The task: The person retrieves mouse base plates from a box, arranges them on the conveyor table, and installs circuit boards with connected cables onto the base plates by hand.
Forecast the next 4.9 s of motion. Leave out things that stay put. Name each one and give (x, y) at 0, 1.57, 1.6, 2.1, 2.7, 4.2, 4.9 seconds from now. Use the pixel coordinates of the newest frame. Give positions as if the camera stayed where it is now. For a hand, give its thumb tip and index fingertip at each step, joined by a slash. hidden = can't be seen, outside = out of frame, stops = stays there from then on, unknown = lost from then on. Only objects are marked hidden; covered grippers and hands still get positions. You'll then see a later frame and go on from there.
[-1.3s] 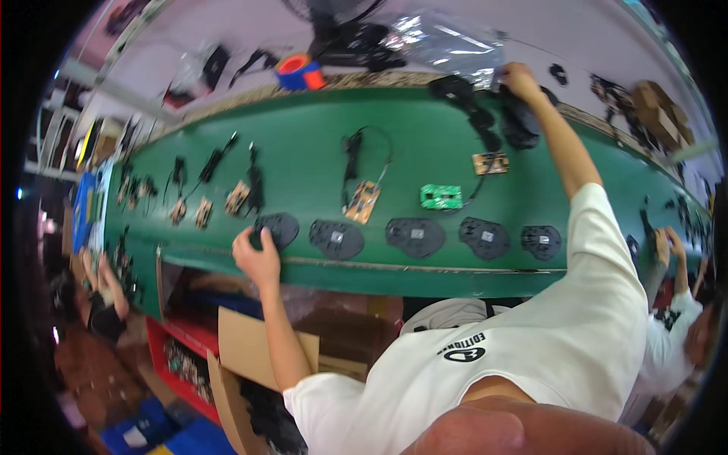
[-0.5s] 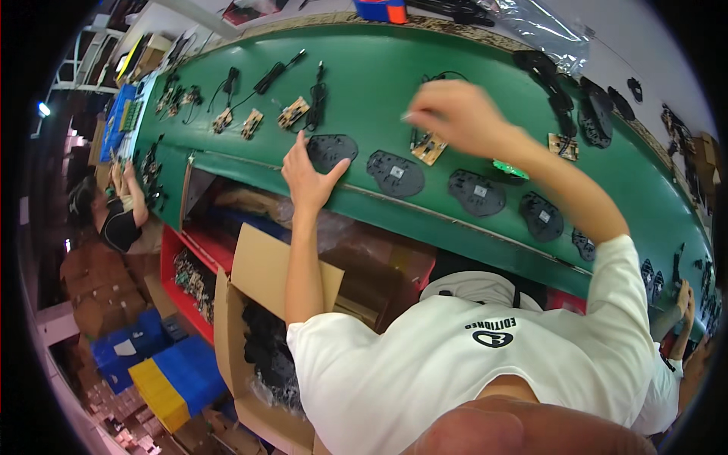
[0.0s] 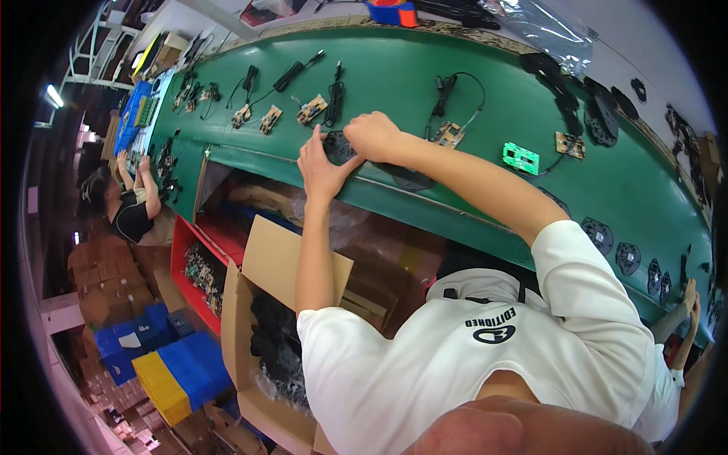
black mouse base plate: (338, 147) (346, 152) (349, 148) (350, 145) (356, 150) stops
left hand: (361, 157)/(318, 124) (357, 156)/(317, 123) (355, 156)/(316, 123) (335, 164)/(307, 128) (295, 149)/(279, 134) (295, 134)/(275, 125) (295, 134)/(290, 129)
right hand: (358, 144)/(359, 141) (462, 143)/(462, 136) (488, 146)/(489, 139) (629, 228)/(631, 221) (573, 71)/(576, 66) (453, 63)/(452, 55) (307, 133)/(308, 130)

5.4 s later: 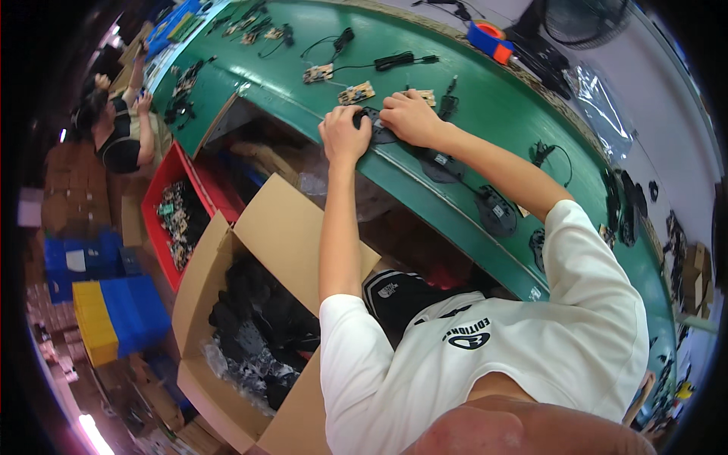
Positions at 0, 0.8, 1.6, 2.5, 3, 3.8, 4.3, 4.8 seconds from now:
black mouse base plate: (377, 125) (402, 140) stops
black mouse base plate: hidden (628, 216) (512, 139) (321, 107) (335, 104) (329, 99) (334, 107) (337, 109)
left hand: (365, 116)/(359, 108) (315, 105)/(306, 98) (499, 149)/(484, 135) (311, 107)/(294, 102) (318, 104)/(311, 98) (329, 98)/(325, 95) (328, 105)/(326, 103) (305, 102)/(301, 105)
right hand: (384, 123)/(388, 120) (622, 218)/(633, 211) (508, 158)/(508, 145) (615, 161)/(616, 160) (469, 102)/(470, 98) (345, 95)/(351, 90) (346, 107)/(351, 99) (514, 150)/(523, 147)

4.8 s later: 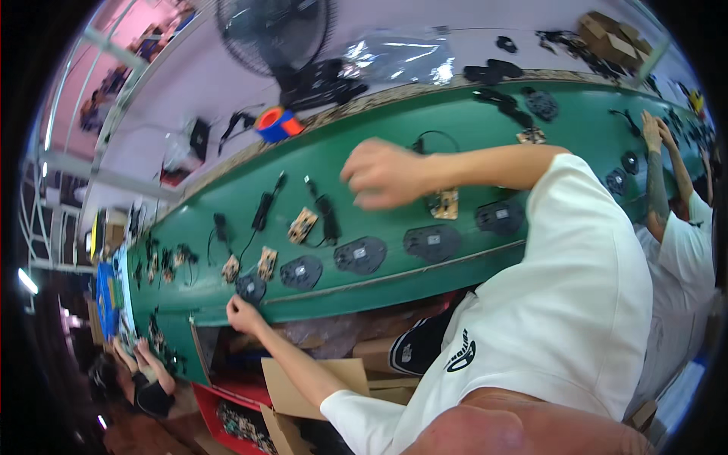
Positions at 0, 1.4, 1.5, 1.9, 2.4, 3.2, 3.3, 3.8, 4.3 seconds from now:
black mouse base plate: (250, 288) (304, 273) stops
black mouse base plate: hidden (211, 314) (211, 328) (221, 314) (236, 294) (244, 290) (243, 284) (244, 280) (292, 279)
left hand: (232, 295)/(233, 297) (203, 308)/(192, 318) (200, 320)/(189, 328) (212, 241)/(198, 244) (239, 288)/(226, 294) (251, 288)/(240, 288) (251, 282)/(241, 282) (235, 286)/(224, 292) (487, 196)/(482, 179)
right hand: (364, 202)/(367, 190) (430, 110)/(426, 104) (460, 80)/(458, 77) (445, 69)/(440, 62) (448, 50)/(446, 49) (250, 281)/(248, 274) (251, 276)/(248, 268) (466, 306)/(464, 302) (565, 181)/(565, 163)

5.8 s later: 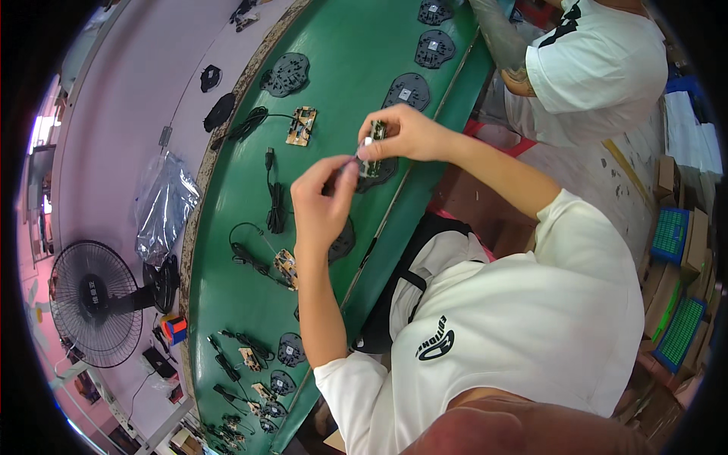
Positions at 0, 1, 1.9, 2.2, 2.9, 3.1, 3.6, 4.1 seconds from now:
green and tan circuit board with cable: (372, 149) (338, 154) (335, 131) (338, 131) (335, 130) (340, 126) (344, 120) (347, 117)
left hand: (359, 171)/(355, 162) (319, 199)/(314, 191) (353, 192)/(349, 186) (352, 196)/(349, 188) (346, 192)/(343, 188) (359, 200)/(344, 188) (345, 184)/(344, 177) (349, 192)/(346, 192)
right hand: (360, 154)/(363, 149) (341, 147)/(330, 146) (343, 146)/(329, 132) (345, 148)/(327, 126) (340, 147)/(331, 118) (342, 143)/(331, 115) (343, 135)/(333, 106) (350, 136)/(335, 111)

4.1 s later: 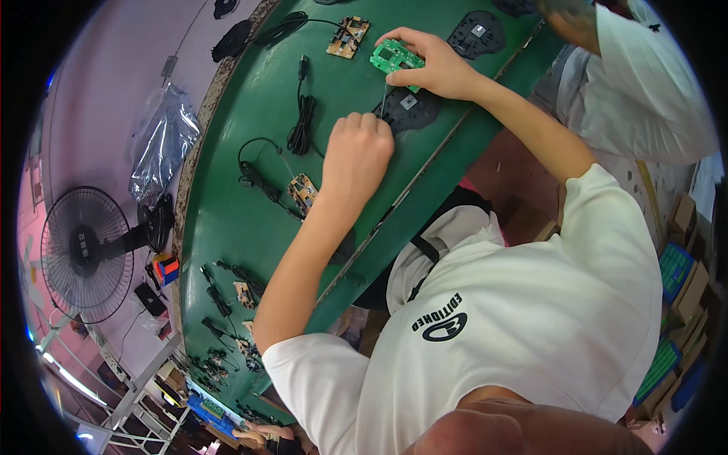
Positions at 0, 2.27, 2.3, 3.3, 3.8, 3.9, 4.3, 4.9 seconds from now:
green and tan circuit board with cable: (397, 61) (408, 95) (408, 95) (406, 77) (415, 87) (416, 87) (415, 85) (425, 73)
black mouse base plate: (407, 108) (412, 98) (411, 98) (415, 95) (416, 89) (417, 88) (415, 86) (428, 76)
left hand: (376, 140)/(373, 139) (386, 112)/(388, 88) (387, 112)/(389, 88) (394, 107)/(392, 85) (395, 105)/(396, 82) (394, 104)/(396, 81) (421, 103)/(398, 76) (421, 100)/(401, 82)
right hand: (389, 79)/(375, 47) (411, 111)/(400, 79) (411, 111)/(399, 78) (404, 77)/(399, 62) (428, 102)/(414, 72) (428, 101)/(414, 70) (429, 96)/(413, 68) outside

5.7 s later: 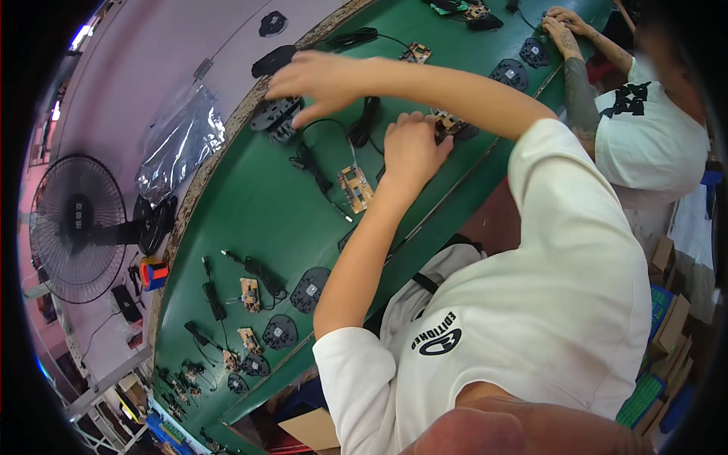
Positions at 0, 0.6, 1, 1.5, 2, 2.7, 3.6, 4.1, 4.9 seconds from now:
green and tan circuit board with cable: (448, 122) (441, 132) (437, 145) (437, 145) (437, 141) (438, 141) (447, 135) (452, 136) (455, 135)
black mouse base plate: (454, 127) (446, 137) (441, 151) (442, 150) (442, 146) (444, 146) (453, 141) (456, 142) (461, 142)
stack of black mouse base plates: (278, 116) (300, 94) stops
left hand: (447, 141)/(434, 123) (437, 148)/(424, 126) (431, 164)/(418, 140) (429, 167)/(420, 145) (424, 166)/(416, 150) (441, 155)/(426, 134) (446, 149)/(433, 133) (445, 151)/(436, 132) (449, 153)/(436, 128)
right hand: (295, 116)/(269, 93) (462, 135)/(446, 116) (458, 149)/(443, 132) (458, 148)/(443, 133) (456, 139)/(446, 129) (457, 140)/(449, 126) (461, 132)/(455, 121) (469, 140)/(456, 123) (477, 133)/(464, 113)

